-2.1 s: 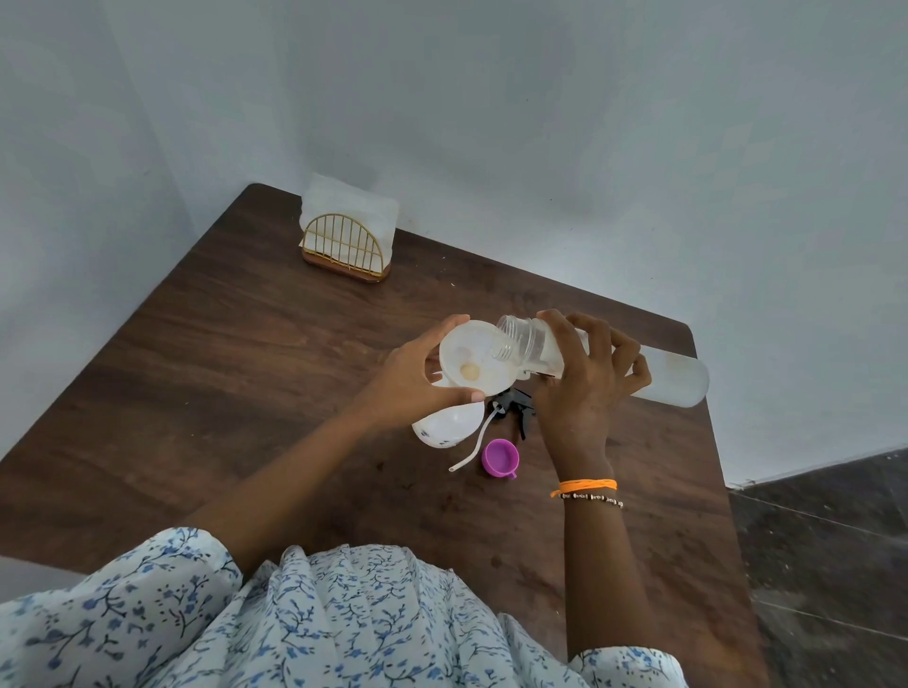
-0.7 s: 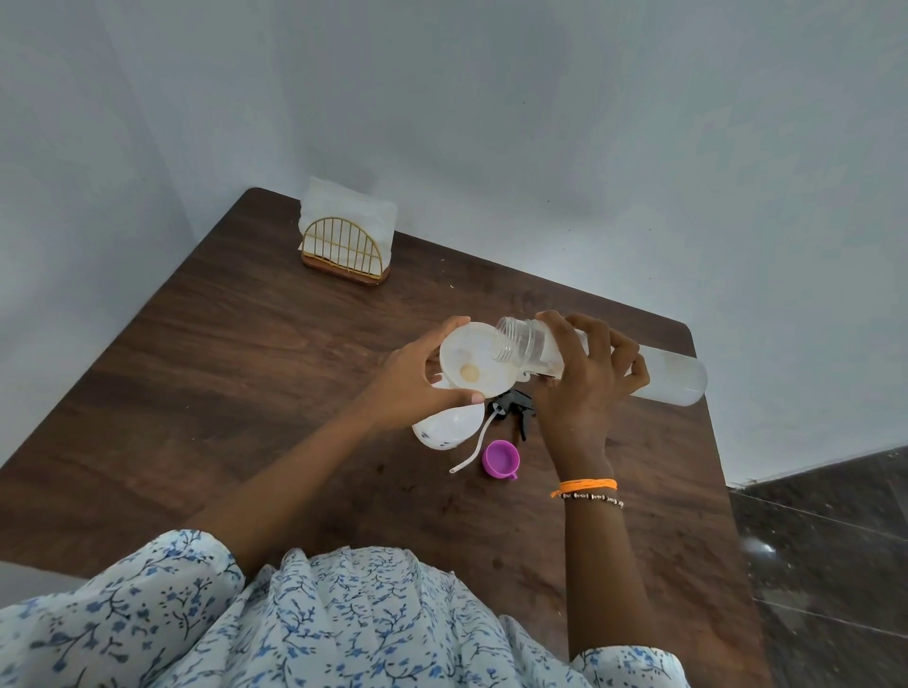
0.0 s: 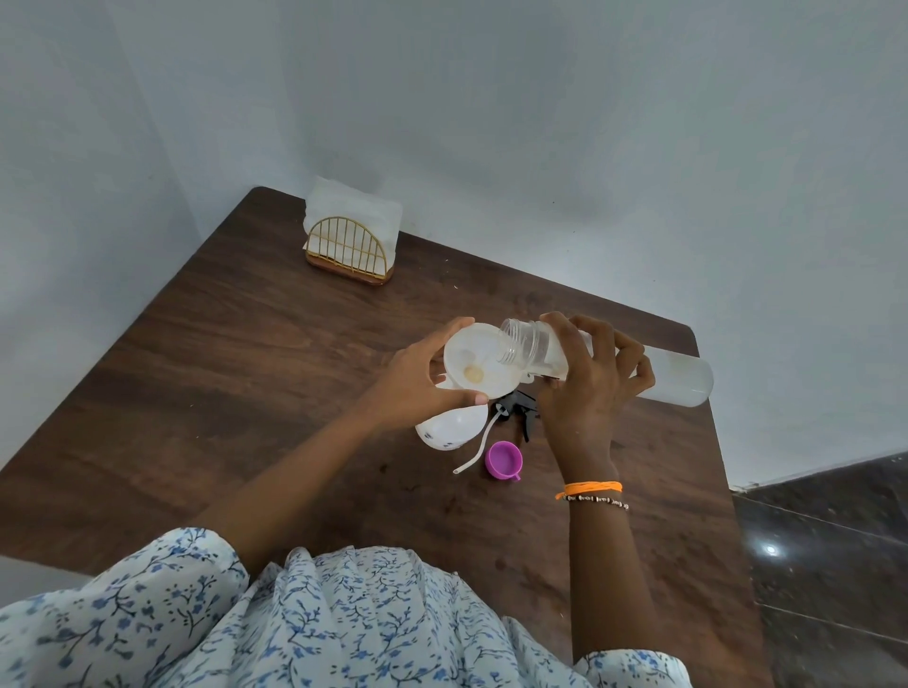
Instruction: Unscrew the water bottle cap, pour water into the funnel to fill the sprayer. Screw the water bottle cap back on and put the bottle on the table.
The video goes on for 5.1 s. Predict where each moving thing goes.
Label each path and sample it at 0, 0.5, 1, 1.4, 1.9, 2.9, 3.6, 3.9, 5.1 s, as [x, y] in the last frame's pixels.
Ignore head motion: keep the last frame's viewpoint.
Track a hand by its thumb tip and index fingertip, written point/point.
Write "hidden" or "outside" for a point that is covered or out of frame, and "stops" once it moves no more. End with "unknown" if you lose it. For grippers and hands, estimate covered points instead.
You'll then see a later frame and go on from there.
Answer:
clear water bottle: [607, 363] [610, 364] [610, 363] [607, 363] [627, 304] [555, 229] [554, 246] [560, 246] [575, 164]
purple bottle cap: [504, 460] [504, 460] [504, 460] [504, 460] [504, 460] [504, 460] [509, 458] [558, 417] outside
left hand: [486, 395]/[472, 316] [487, 394]/[474, 317] [486, 395]/[472, 316] [488, 394]/[472, 315] [494, 375]/[464, 289] [546, 308]/[528, 242] [543, 328]/[524, 266] [547, 323]/[530, 262] [558, 241]/[545, 159]
right hand: [551, 373]/[549, 317] [548, 375]/[550, 318] [545, 374]/[551, 316] [545, 373]/[552, 314] [590, 305]/[646, 243] [597, 291]/[582, 292] [498, 467]/[509, 442] [534, 416]/[550, 387] outside

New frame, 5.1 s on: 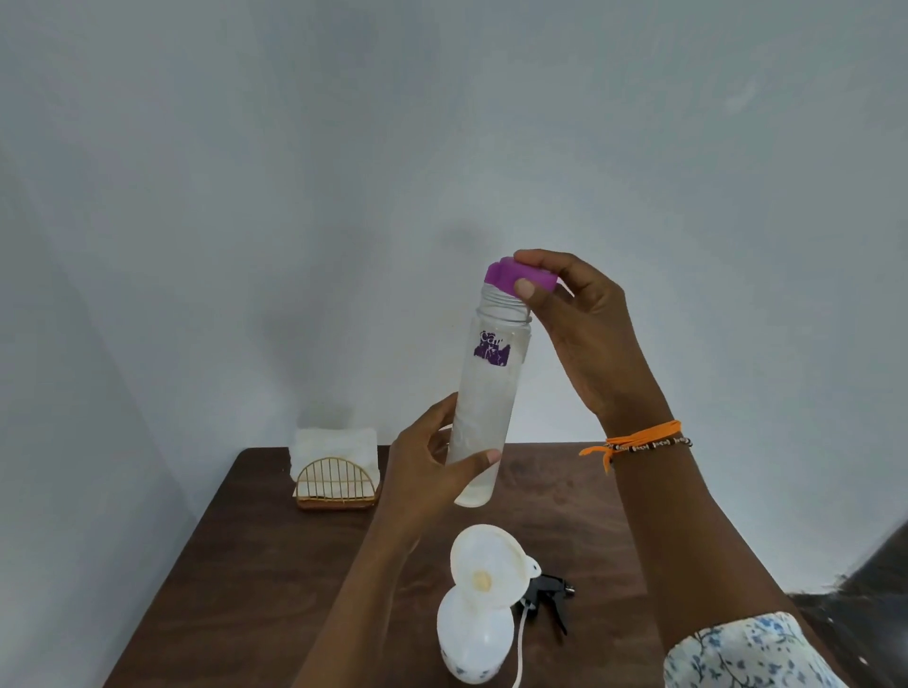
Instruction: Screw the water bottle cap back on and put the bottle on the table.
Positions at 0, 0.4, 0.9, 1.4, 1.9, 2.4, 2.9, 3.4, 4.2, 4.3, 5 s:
clear water bottle: [490, 390] [489, 388] [491, 383] [490, 390] [486, 400] [490, 398] [491, 399] [494, 400] [481, 400] [483, 402] [475, 402]
purple bottle cap: [521, 278] [512, 290] [508, 279] [504, 288] [502, 300] [504, 300] [504, 302] [507, 302] [493, 305] [494, 307] [475, 308]
right hand: [518, 288]/[518, 259] [534, 294]/[510, 261] [537, 262]/[511, 243] [526, 281]/[502, 261] [510, 293]/[490, 278] [528, 267]/[504, 259] [522, 286]/[516, 260] [529, 299]/[520, 258] [528, 295]/[522, 275] [520, 303]/[510, 282] [532, 288]/[529, 271]

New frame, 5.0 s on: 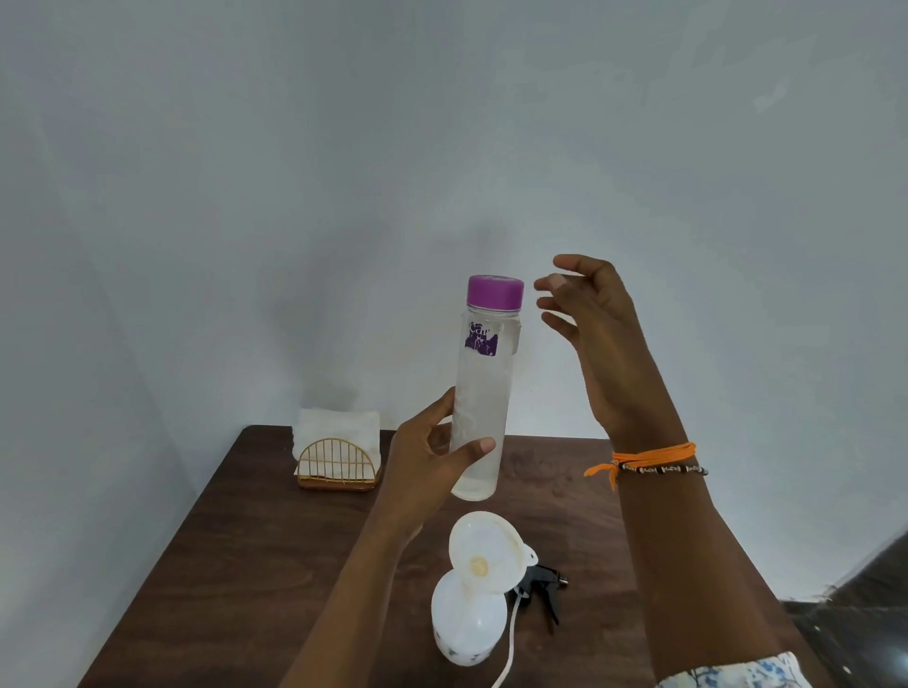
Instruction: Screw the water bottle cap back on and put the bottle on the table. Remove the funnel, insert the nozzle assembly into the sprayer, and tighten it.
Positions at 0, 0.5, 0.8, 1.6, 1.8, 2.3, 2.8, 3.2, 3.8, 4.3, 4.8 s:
clear water bottle: [484, 390] [485, 390] [486, 389] [506, 409] [506, 428] [490, 394] [451, 389] [424, 423] [421, 428] stops
purple bottle cap: [495, 292] [499, 291] [502, 290] [526, 299] [523, 312] [510, 299] [467, 329] [433, 385] [422, 392] stops
left hand: [495, 437]/[467, 385] [495, 436]/[469, 382] [495, 435]/[471, 382] [504, 443]/[511, 413] [522, 451]/[512, 422] [507, 425]/[482, 380] [444, 425]/[420, 398] [407, 460]/[404, 441] [418, 473]/[419, 461] [448, 546]/[459, 532] [483, 592]/[484, 571]
right hand: [551, 277]/[548, 260] [543, 280]/[536, 260] [561, 285]/[551, 265] [535, 289]/[502, 277] [523, 300]/[498, 296] [489, 300]/[495, 273] [446, 350]/[459, 308] [418, 403]/[430, 371] [412, 414]/[428, 373] [499, 474]/[495, 457] [507, 551]/[500, 542]

